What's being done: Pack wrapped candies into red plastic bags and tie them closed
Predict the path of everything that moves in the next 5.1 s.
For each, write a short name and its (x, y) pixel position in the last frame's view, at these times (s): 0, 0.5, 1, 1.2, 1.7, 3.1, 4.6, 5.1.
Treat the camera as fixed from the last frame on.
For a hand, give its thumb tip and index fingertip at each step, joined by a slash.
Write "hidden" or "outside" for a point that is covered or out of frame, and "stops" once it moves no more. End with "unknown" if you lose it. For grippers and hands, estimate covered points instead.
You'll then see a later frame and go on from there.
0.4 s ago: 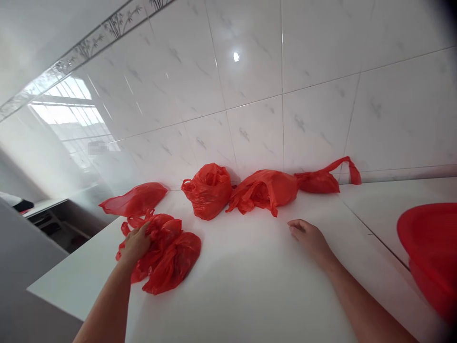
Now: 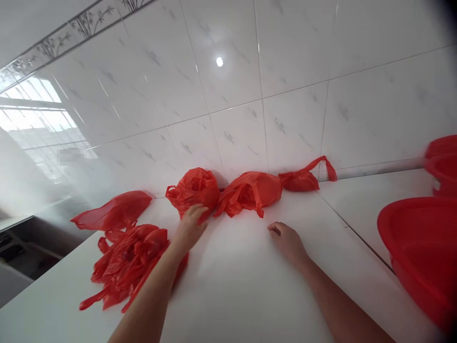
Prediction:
red plastic bag for candies: hidden (232, 200) (241, 224) (243, 222) (252, 228) (267, 230) (283, 232) (280, 237)
left hand: (205, 221)/(208, 209) (239, 219)/(239, 213) (237, 228)/(232, 222) (235, 228)/(226, 212) (237, 229)/(234, 227) (254, 228)/(255, 227) (249, 238)/(249, 230) (235, 225)/(238, 234)
right hand: (272, 231)/(268, 231) (260, 235)/(255, 214) (262, 226)/(259, 214) (257, 227)/(255, 222) (272, 235)/(262, 222) (293, 235)/(290, 229) (336, 219)/(326, 218) (327, 217)/(330, 226)

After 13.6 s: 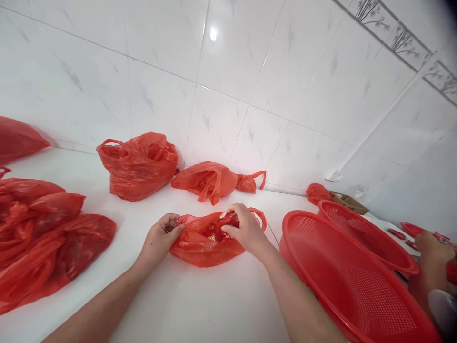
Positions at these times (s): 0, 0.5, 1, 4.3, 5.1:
red plastic bag for candies: (208, 241) (215, 241) (214, 241) (208, 251) (210, 253)
red wrapped candies: (226, 221) (215, 226) (215, 226) hidden hidden
left hand: (186, 223)/(183, 223) (186, 224)/(183, 223) (189, 224)/(185, 218) (199, 217)/(191, 226) (212, 218)/(212, 208)
right hand: (229, 225)/(229, 218) (259, 249)/(256, 242) (248, 228)/(259, 214) (211, 225)/(206, 212) (210, 216)/(207, 218)

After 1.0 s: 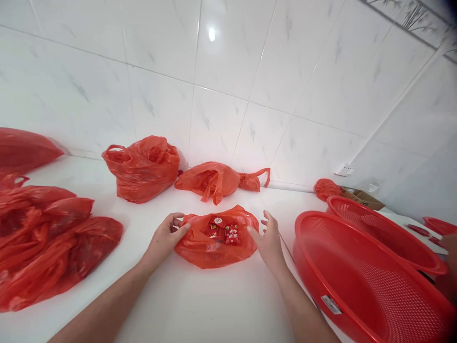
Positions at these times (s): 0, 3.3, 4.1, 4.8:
red plastic bag for candies: (216, 240) (210, 249) stops
left hand: (191, 223)/(188, 218) (201, 217)/(194, 225) (214, 218)/(213, 207) (206, 216)/(207, 215)
right hand: (251, 227)/(262, 212) (212, 224)/(209, 211) (212, 215)/(210, 217) (215, 221)/(214, 213)

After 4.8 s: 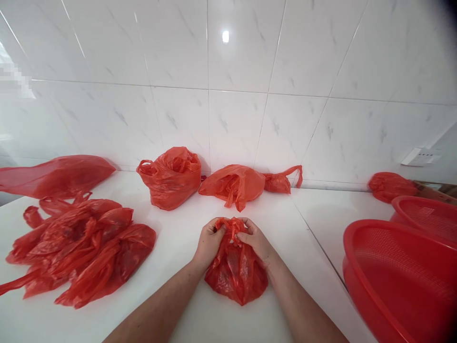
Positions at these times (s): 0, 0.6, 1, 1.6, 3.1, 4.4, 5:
red plastic bag for candies: (236, 267) (242, 265) (248, 251) (268, 254) (91, 239) stops
left hand: (228, 226)/(229, 225) (231, 240)/(237, 235) (224, 235)/(232, 233) (254, 276)/(261, 284) (103, 234)/(88, 217) (233, 209)/(234, 202) (249, 241)/(256, 245)
right hand: (238, 233)/(237, 223) (245, 232)/(241, 224) (270, 218)/(269, 213) (285, 220)/(281, 215) (261, 221)/(258, 225) (254, 227)/(249, 226) (249, 218)/(253, 205)

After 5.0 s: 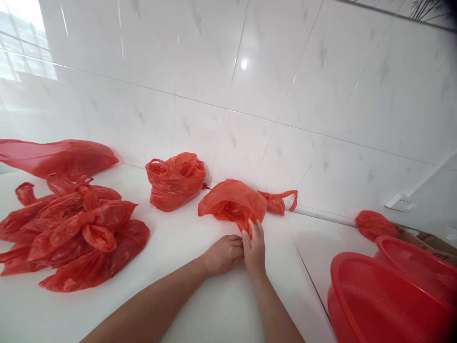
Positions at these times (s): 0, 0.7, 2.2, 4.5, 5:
bundle of red plastic bags: (233, 202) (235, 217) (233, 233) (224, 198) (224, 197)
left hand: (242, 254)/(248, 260) (221, 225)/(218, 202) (239, 242)/(245, 222) (234, 227)/(244, 222) (254, 229)/(237, 203)
right hand: (245, 232)/(250, 219) (254, 249)/(251, 254) (249, 243)/(258, 221) unknown

